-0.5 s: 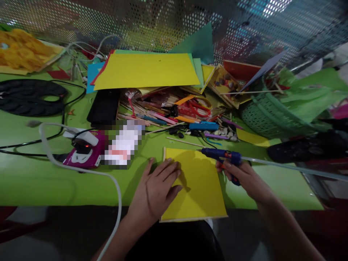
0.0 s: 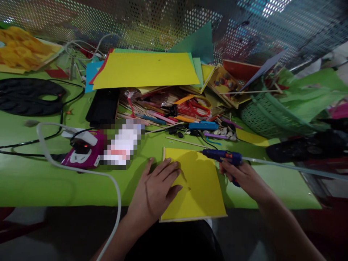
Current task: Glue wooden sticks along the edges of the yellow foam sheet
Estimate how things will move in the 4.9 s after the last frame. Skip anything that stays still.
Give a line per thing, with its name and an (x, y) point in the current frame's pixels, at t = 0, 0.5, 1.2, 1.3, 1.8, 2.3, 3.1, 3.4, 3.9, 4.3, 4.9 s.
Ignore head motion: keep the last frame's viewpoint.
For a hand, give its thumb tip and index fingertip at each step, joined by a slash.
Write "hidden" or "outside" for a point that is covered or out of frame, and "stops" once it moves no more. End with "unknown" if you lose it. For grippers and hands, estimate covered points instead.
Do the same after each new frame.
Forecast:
blue hot glue gun: (226, 157) (228, 158) (230, 159) (230, 159) (230, 159) (236, 160) (239, 161) (238, 161) (235, 161) (238, 163) (234, 163)
yellow foam sheet with stick edging: (192, 184) (192, 184) (192, 184) (192, 184) (193, 184) (191, 184) (192, 184) (192, 185) (187, 188) stops
left hand: (179, 184)/(183, 172) (179, 184)/(182, 172) (179, 183)/(183, 172) (179, 183)/(182, 172) (179, 184)/(182, 172) (178, 183)/(182, 172) (178, 183)/(182, 173) (178, 183)/(182, 172) (172, 186)/(177, 175) stops
right hand: (222, 162)/(222, 173) (223, 161)/(225, 174) (224, 163)/(227, 175) (225, 163)/(227, 175) (226, 163)/(227, 174) (232, 163)/(232, 175) (234, 164)/(234, 176) (231, 164)/(232, 175) (230, 165)/(230, 175) (233, 168)/(232, 178) (228, 168)/(229, 176)

